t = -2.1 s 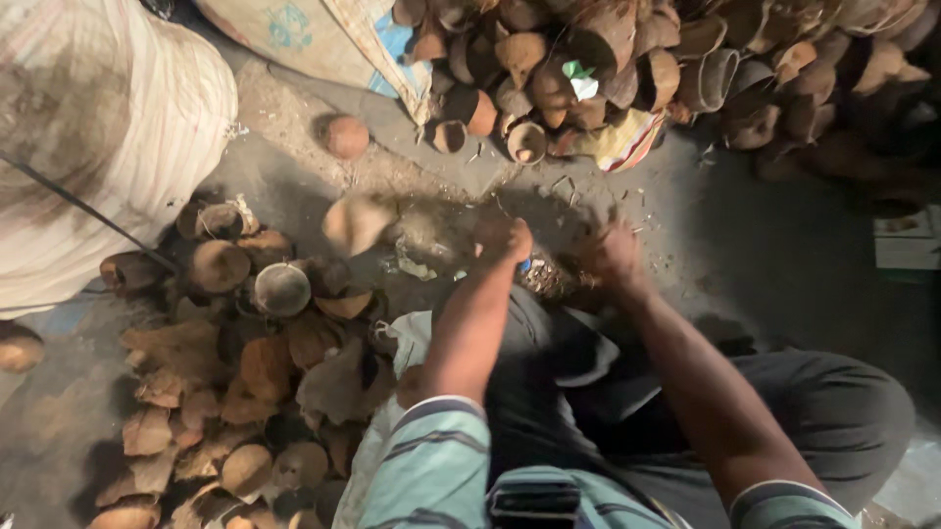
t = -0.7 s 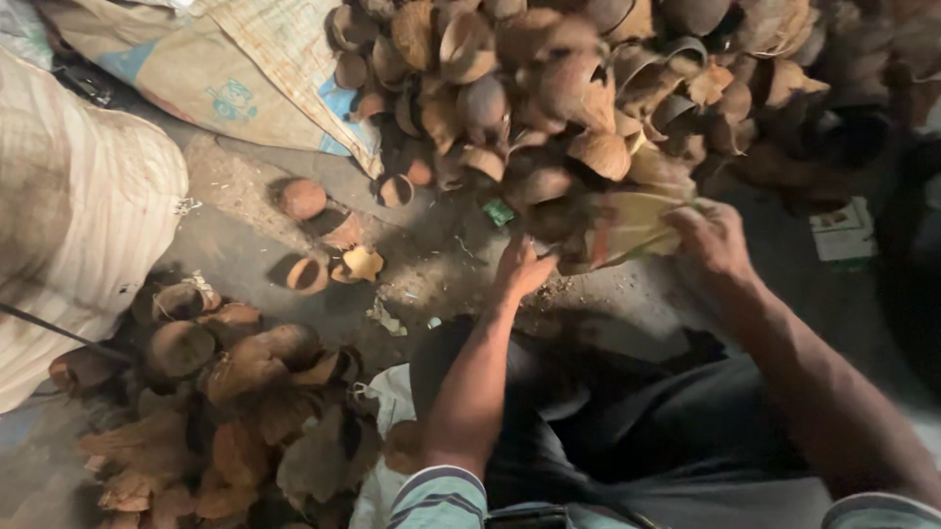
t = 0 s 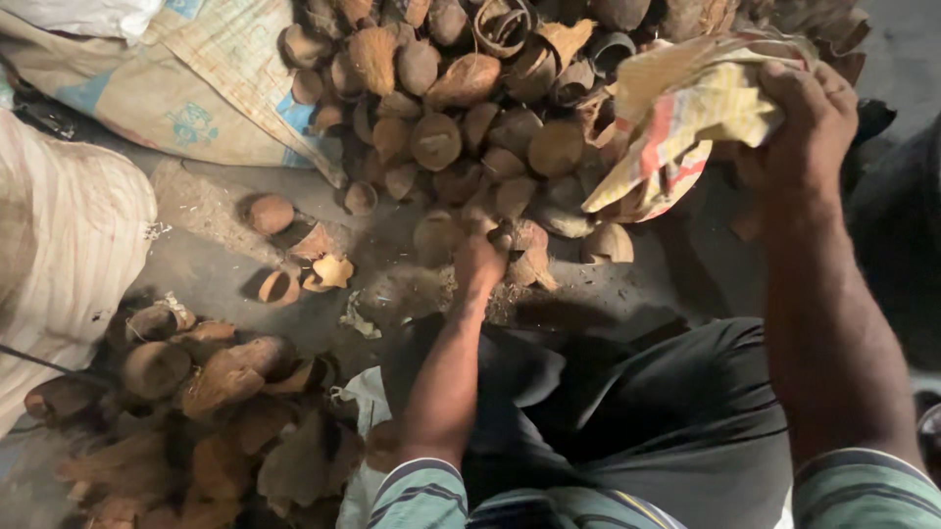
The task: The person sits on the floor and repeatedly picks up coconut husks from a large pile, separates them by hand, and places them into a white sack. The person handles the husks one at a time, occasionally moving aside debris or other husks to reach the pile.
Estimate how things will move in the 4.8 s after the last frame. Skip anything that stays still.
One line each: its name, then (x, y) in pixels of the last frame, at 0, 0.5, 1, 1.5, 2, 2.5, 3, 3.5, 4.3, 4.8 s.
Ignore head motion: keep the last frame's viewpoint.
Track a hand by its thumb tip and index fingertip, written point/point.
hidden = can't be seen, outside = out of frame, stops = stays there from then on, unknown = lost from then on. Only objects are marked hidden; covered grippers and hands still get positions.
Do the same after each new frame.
yellow and red plastic bag: (688, 118) (576, 118) (590, 123) (621, 149) hidden hidden hidden hidden hidden hidden
brown coconut shell: hidden hidden hidden hidden (541, 160) (270, 373) hidden hidden hidden hidden
pale coconut shell: hidden hidden hidden hidden (575, 201) (575, 201) (616, 180) (448, 267) hidden hidden
cup-shaped coconut shell: hidden hidden hidden hidden hidden hidden (527, 223) (523, 244) (464, 200) hidden
grey-brown coconut shell: hidden hidden hidden hidden hidden hidden hidden hidden (555, 193) (240, 452)
left hand: (512, 238)/(486, 215) (567, 164)/(504, 148) (569, 187)/(557, 167) (479, 215)/(468, 203) (486, 196)/(478, 190) (527, 238)/(512, 217) (505, 205)/(492, 206) (533, 234)/(518, 217) (433, 196)/(451, 197) (444, 201)/(443, 198)
right hand: (773, 76)/(744, 60) (623, 186)/(613, 146) (624, 156)/(623, 126) (634, 201)/(622, 170) (584, 165)/(588, 137) (503, 224)/(511, 175) (619, 182)/(615, 161) (548, 207)/(555, 172) (574, 177)/(546, 171) (499, 182)/(506, 171)

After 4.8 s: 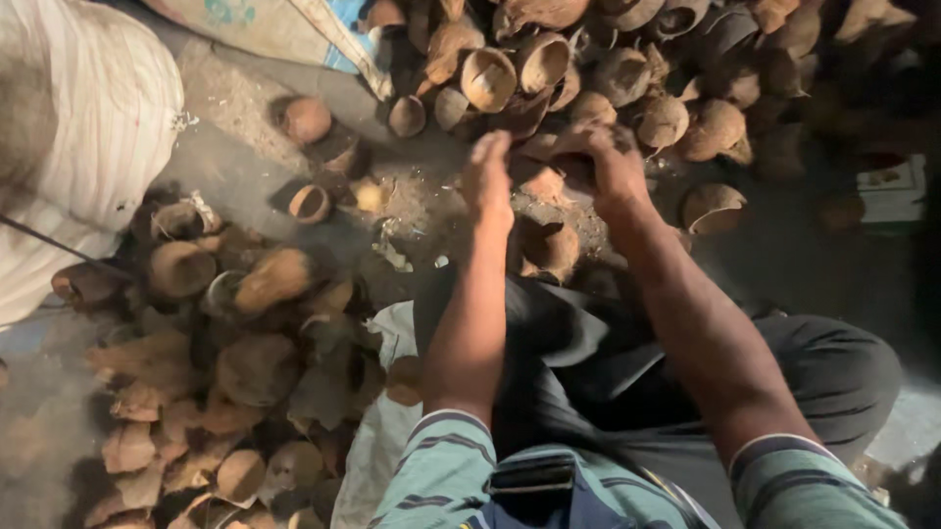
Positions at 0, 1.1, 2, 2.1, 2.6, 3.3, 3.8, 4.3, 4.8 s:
broken coconut half shell: (713, 209) (713, 209) (713, 209) (713, 209) (713, 209) (713, 209) (717, 179) hidden hidden
small light coconut shell: hidden hidden (675, 239) (675, 239) (675, 239) (675, 239) (675, 239) (632, 241) (323, 270)
smooth coconut half shell: hidden hidden hidden hidden (603, 153) (603, 153) (603, 153) (595, 132) (200, 300)
left hand: (505, 138)/(502, 133) (546, 184)/(547, 169) (550, 177)/(550, 163) (604, 195)/(613, 184) (491, 174)/(467, 170) (317, 204)/(291, 196) (453, 208)/(439, 190) (564, 168)/(566, 164) (200, 302)/(188, 286)
right hand: (580, 127)/(584, 115) (649, 173)/(676, 136) (604, 148)/(590, 140) (646, 138)/(612, 134) (862, 112)/(797, 109) (710, 167)/(747, 154) (729, 142)/(705, 146) (620, 234)/(615, 242) (392, 232)/(391, 213)

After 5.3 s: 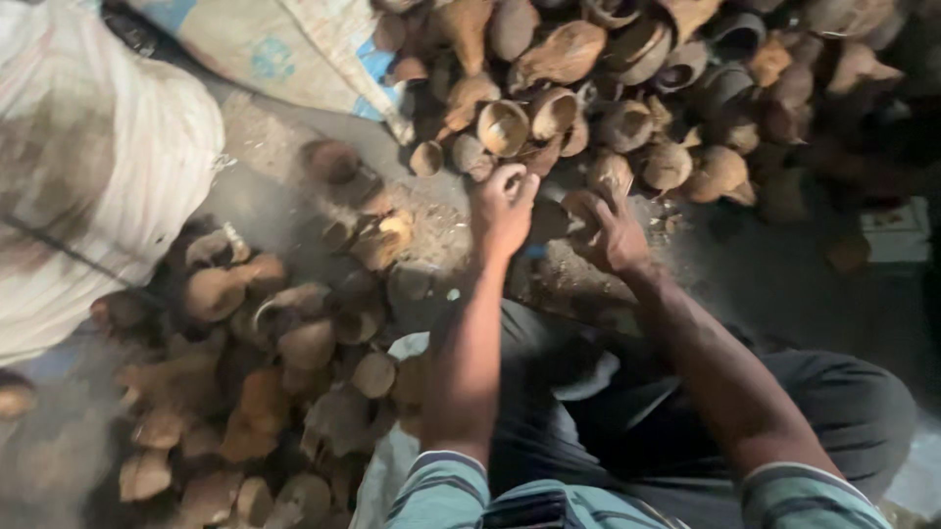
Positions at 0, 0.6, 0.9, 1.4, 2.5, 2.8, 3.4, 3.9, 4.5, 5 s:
round tan coconut shell: (666, 165) (666, 165) (666, 165) (666, 165) (666, 165) (666, 165) (666, 165) (666, 165) (651, 165) (648, 181)
reddish coconut shell: (515, 187) (561, 217) (564, 196) (590, 206) hidden hidden hidden hidden hidden hidden
small fibrous coconut shell: (609, 176) (626, 236) (632, 211) (629, 254) hidden hidden hidden hidden hidden hidden
small yellowish coconut shell: (510, 195) (510, 195) (510, 195) (510, 195) (501, 201) (516, 165) (380, 220) hidden hidden hidden
left hand: (536, 184)/(523, 179) (565, 193)/(556, 196) (535, 172)/(554, 176) (593, 221)/(591, 176) (509, 200)/(501, 204) (507, 171)/(501, 156) (384, 215)/(373, 198) (477, 181)/(444, 167) (577, 189)/(530, 157) (567, 183)/(531, 157)
right hand: (569, 241)/(572, 199) (624, 242)/(628, 233) (657, 211)/(647, 206) (645, 215)/(618, 195) (524, 197)/(554, 167) (586, 229)/(584, 216) (538, 254)/(526, 236) (531, 157)/(548, 149) (637, 143)/(655, 122) (688, 193)/(673, 182)

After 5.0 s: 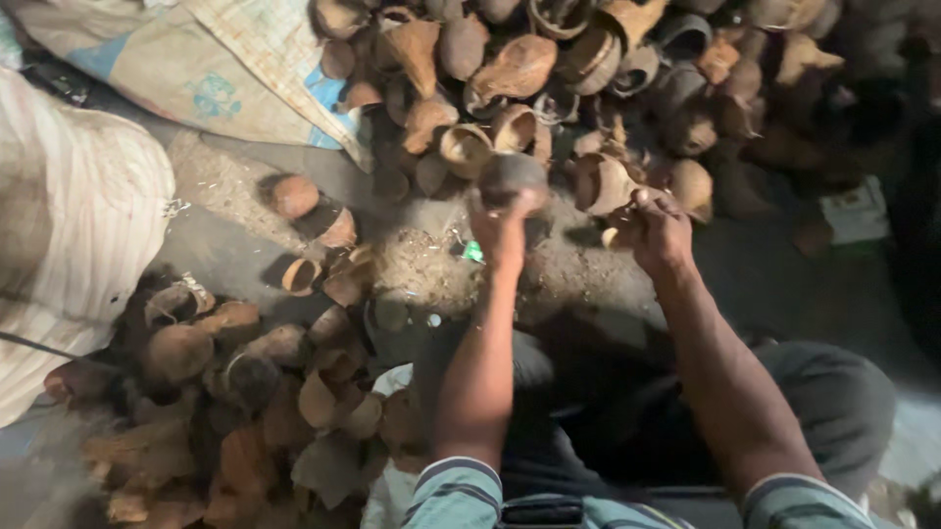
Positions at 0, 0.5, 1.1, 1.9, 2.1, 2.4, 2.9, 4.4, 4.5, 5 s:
dark coconut shell with reddish fibres: (513, 182) (504, 207) (507, 198) (498, 195) (487, 197) (484, 199) (477, 215) (513, 202) (509, 208) (525, 197)
round tan coconut shell: (603, 184) (513, 268) (285, 354) (285, 354) hidden hidden hidden hidden hidden hidden
tufted orange-brown coconut shell: (691, 188) (691, 188) (691, 188) (691, 188) (691, 188) (691, 188) (691, 188) (597, 241) (592, 241) (791, 183)
reddish coconut husk piece: hidden (628, 185) (593, 164) (647, 187) (624, 183) (586, 177) (287, 293) (214, 309) stops
left hand: (524, 195)/(484, 173) (481, 196)/(486, 193) (473, 199)/(491, 190) (465, 194)/(477, 189) (458, 200)/(470, 195) (453, 200)/(465, 195) (448, 208)/(463, 199) (485, 195)/(489, 195) (485, 194)/(487, 194) (487, 197)/(510, 187)
right hand: (642, 190)/(627, 181) (579, 226)/(560, 223) (620, 190)/(616, 174) (610, 241)/(622, 231) (580, 171)/(577, 155) (593, 197)/(586, 191) (527, 231)/(525, 202) (579, 255)/(630, 200) (571, 262)/(633, 204) (763, 165)/(851, 138)

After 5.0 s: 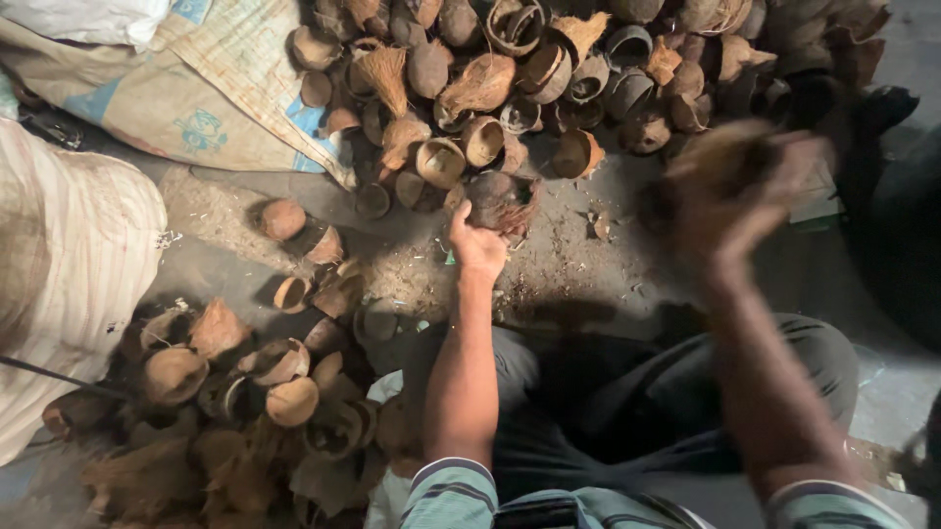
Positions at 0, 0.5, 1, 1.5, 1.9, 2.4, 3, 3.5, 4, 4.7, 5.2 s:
dark coconut shell with reddish fibres: (500, 203) (576, 276) hidden hidden hidden hidden hidden hidden hidden hidden hidden
oval coconut half shell: (482, 141) (482, 141) (482, 141) (482, 141) (465, 148) (509, 190) (499, 227) (408, 284) hidden hidden hidden
dark hollow coconut shell: hidden hidden hidden hidden hidden hidden hidden (538, 224) (436, 275) hidden hidden
dark coconut half shell: hidden hidden hidden hidden hidden hidden hidden hidden (539, 202) (532, 170) (522, 206)
left hand: (464, 204)/(485, 194) (562, 238)/(560, 225) (521, 221)/(521, 219) (532, 257)/(518, 252) (495, 252)/(481, 249) (490, 227)/(466, 222) (484, 215)/(504, 216) (376, 278)/(416, 251) (290, 381)/(304, 363) (476, 210)/(462, 200) (300, 245)/(323, 215)
right hand: (704, 155)/(770, 125) (594, 238)/(572, 238) (677, 173)/(714, 157) (563, 219)/(575, 201) (461, 180)/(477, 148) (528, 182)/(532, 165) (511, 230)/(504, 209) (543, 225)/(540, 212) (445, 297)/(437, 265) (522, 180)/(539, 156) (552, 184)/(512, 190)

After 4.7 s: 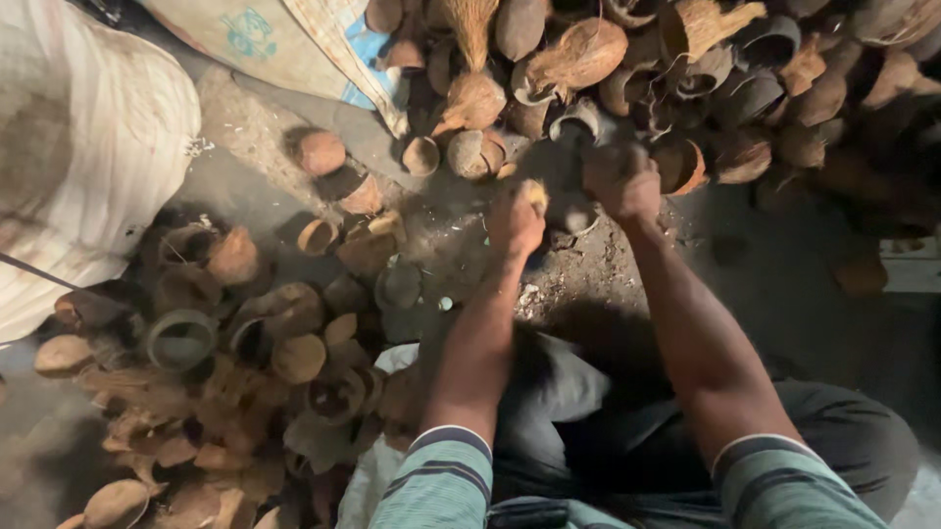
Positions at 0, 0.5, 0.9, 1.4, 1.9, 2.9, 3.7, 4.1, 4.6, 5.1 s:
dark coconut half shell: (615, 165) (596, 211) (153, 367) hidden hidden hidden hidden hidden hidden hidden
round grey coconut shell: hidden hidden hidden hidden hidden (453, 198) (213, 381) stops
small tan coconut shell: hidden hidden hidden hidden hidden (625, 234) (620, 230) (721, 197) hidden hidden
small orange coconut shell: hidden hidden hidden hidden hidden hidden hidden (499, 213) (500, 240) (227, 251)
left hand: (540, 197)/(527, 183) (346, 202)/(376, 174) (430, 229)/(419, 229) (277, 289)/(221, 308) (485, 112)/(422, 97) (463, 199)/(458, 174) (552, 230)/(528, 202) (519, 204)/(509, 202) (475, 228)/(469, 215) (432, 205)/(409, 198)
right hand: (600, 173)/(626, 149) (639, 194)/(589, 189) (512, 235)/(531, 199) (451, 288)/(442, 273) (624, 348)/(605, 312) (608, 295)/(614, 266) (599, 237)/(619, 225) (733, 215)/(730, 212) (622, 260)/(630, 246) (506, 219)/(525, 183)

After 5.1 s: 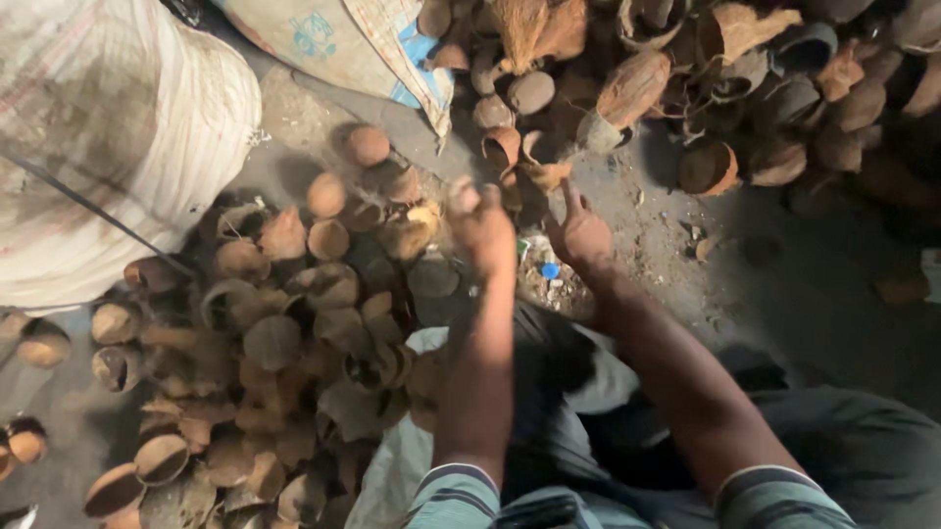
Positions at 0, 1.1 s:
left hand: (487, 194)/(465, 187) (546, 191)/(543, 180)
right hand: (550, 217)/(571, 183) (589, 258)/(629, 198)

